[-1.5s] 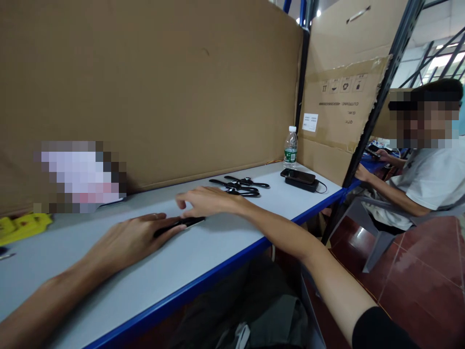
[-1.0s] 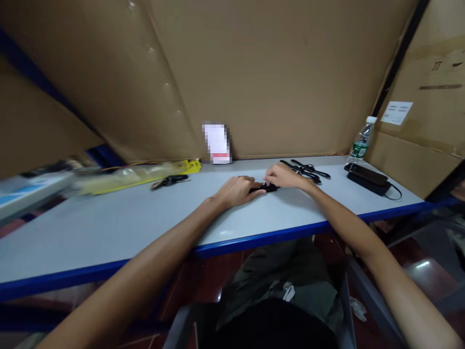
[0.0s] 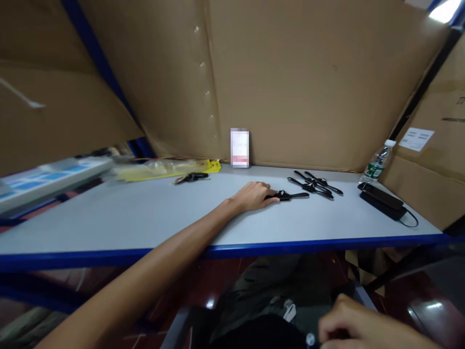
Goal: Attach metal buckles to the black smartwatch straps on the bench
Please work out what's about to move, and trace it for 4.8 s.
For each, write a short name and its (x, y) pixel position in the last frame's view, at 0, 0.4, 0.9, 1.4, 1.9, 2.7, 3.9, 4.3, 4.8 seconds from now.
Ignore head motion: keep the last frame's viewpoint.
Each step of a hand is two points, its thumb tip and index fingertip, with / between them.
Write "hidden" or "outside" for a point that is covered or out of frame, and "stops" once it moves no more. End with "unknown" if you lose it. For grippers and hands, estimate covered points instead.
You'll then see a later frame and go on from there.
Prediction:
left hand: (279, 198)/(275, 197) (278, 199)/(274, 197) (277, 199)/(274, 197) (277, 199)/(274, 198) (276, 197)/(276, 195) (274, 194)/(277, 190) (272, 192)/(277, 191) stops

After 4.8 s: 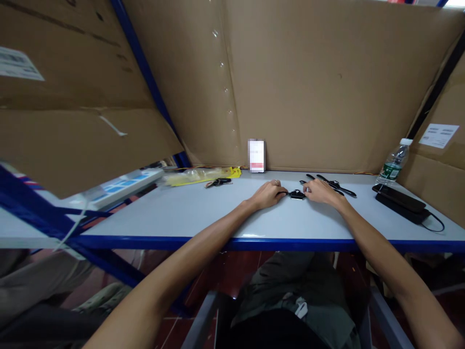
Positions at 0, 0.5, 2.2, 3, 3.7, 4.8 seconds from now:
black smartwatch with strap: (296, 194) (296, 195) (335, 178) hidden hidden hidden
black smartwatch with strap: hidden hidden (313, 190) (300, 197) (294, 201) (293, 198)
left hand: (283, 194)/(288, 193) (289, 199)/(291, 194) (318, 206)/(317, 196) (297, 195)/(292, 193) (291, 193)/(287, 194) (290, 196)/(290, 194)
right hand: (308, 192)/(304, 193) (298, 189)/(299, 191) (339, 184)/(340, 184) (306, 202)/(303, 200) (299, 207)/(303, 202) (297, 205)/(302, 200)

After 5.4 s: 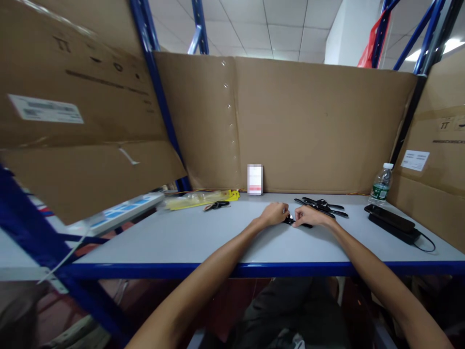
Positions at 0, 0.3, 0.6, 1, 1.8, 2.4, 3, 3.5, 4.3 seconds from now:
left hand: (286, 213)/(285, 216) (289, 218)/(287, 217) (284, 217)/(286, 216) (287, 212)/(286, 215) (283, 217)/(286, 216) (288, 210)/(285, 214) (289, 215)/(288, 216) (288, 211)/(285, 214) (264, 197)/(263, 203)

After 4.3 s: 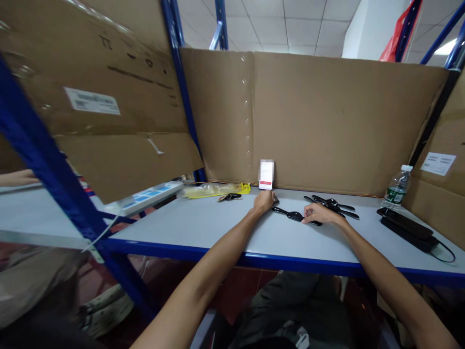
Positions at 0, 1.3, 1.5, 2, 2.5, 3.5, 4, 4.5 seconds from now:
black smartwatch with strap: (295, 215) (293, 217) (293, 217) (293, 217) (293, 217) (296, 210) (302, 204) (301, 204)
left hand: (274, 193)/(272, 198) (280, 202)/(280, 201) (280, 200)/(277, 202) (279, 206)/(278, 205) (274, 200)/(277, 200) (292, 213)/(288, 199) (298, 207)/(296, 198) (297, 206)/(294, 198)
right hand: (302, 223)/(306, 220) (345, 205)/(341, 204) (342, 209)/(338, 206) (340, 207)/(338, 205) (341, 207)/(338, 205) (342, 209)/(343, 209) (342, 209)/(343, 209) unknown

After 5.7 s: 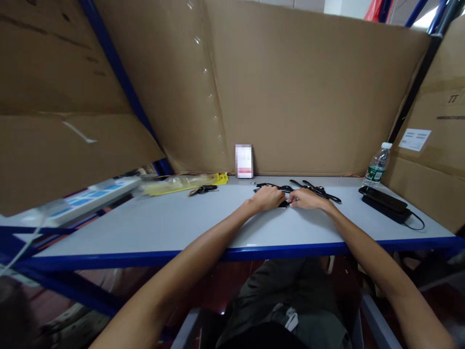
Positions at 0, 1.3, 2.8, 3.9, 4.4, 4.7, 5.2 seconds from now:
left hand: (285, 198)/(279, 202) (275, 201)/(273, 201) (272, 201)/(272, 201) (272, 199)/(273, 200) (271, 197)/(273, 200) (277, 198)/(272, 200) (278, 199)/(276, 197)
right hand: (293, 205)/(288, 205) (284, 208)/(284, 206) stops

